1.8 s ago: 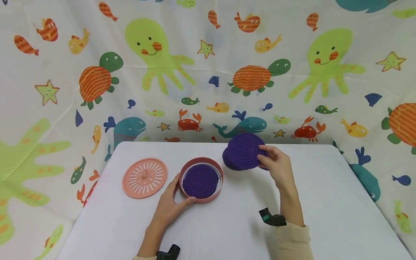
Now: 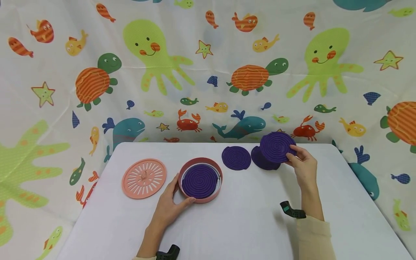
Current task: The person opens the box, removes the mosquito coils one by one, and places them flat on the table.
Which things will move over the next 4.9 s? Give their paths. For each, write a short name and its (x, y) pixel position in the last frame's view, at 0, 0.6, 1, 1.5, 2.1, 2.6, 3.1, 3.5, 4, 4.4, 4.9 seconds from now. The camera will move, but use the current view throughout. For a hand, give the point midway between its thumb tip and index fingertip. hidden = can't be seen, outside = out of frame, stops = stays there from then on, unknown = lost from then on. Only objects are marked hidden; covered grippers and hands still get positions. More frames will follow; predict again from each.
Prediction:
purple mosquito coil: (278, 147) (289, 149) (293, 151) (296, 154) stops
right hand: (286, 150) (298, 153) (301, 155) (304, 157) (304, 160) (303, 160) (303, 161) stops

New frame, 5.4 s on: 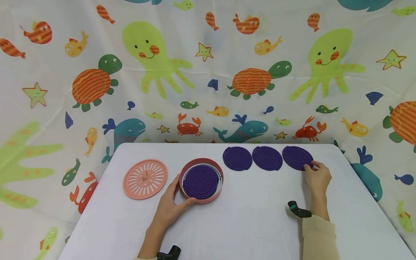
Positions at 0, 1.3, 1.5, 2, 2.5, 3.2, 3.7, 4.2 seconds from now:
right hand: (309, 164) (312, 154) (311, 153) (310, 150) (308, 148) (301, 146) (295, 144) (287, 144)

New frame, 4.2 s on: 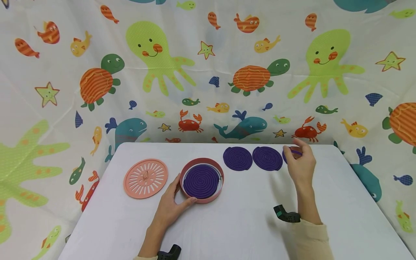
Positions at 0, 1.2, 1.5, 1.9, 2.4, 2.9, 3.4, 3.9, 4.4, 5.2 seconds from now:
right hand: (288, 142) (260, 145) (249, 145) (237, 147) (225, 151) (213, 159) (204, 167) (201, 170) (198, 173) (198, 172)

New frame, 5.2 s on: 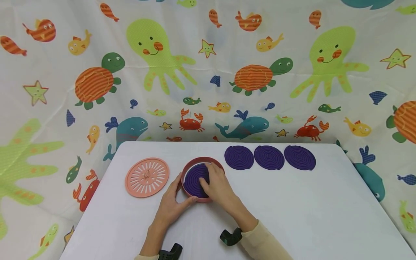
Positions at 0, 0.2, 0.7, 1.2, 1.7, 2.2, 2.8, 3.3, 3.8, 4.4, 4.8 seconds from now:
right hand: (199, 172) (199, 172) (199, 171) (201, 169) (204, 167) (204, 170) (205, 173) (206, 176) (206, 177) (207, 175) (208, 173)

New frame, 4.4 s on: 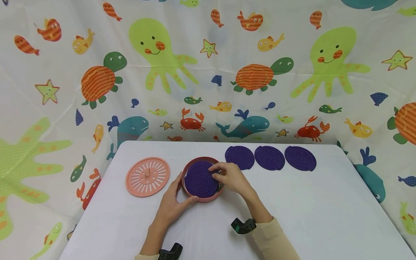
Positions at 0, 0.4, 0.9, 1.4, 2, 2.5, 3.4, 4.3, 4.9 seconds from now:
purple mosquito coil: (202, 178) (203, 177) (204, 174) (205, 170) (206, 166) (212, 165) (229, 162) (245, 166) (244, 175)
right hand: (207, 175) (209, 173) (211, 171) (212, 168) (214, 165) (219, 165) (238, 164) (253, 169) (251, 176)

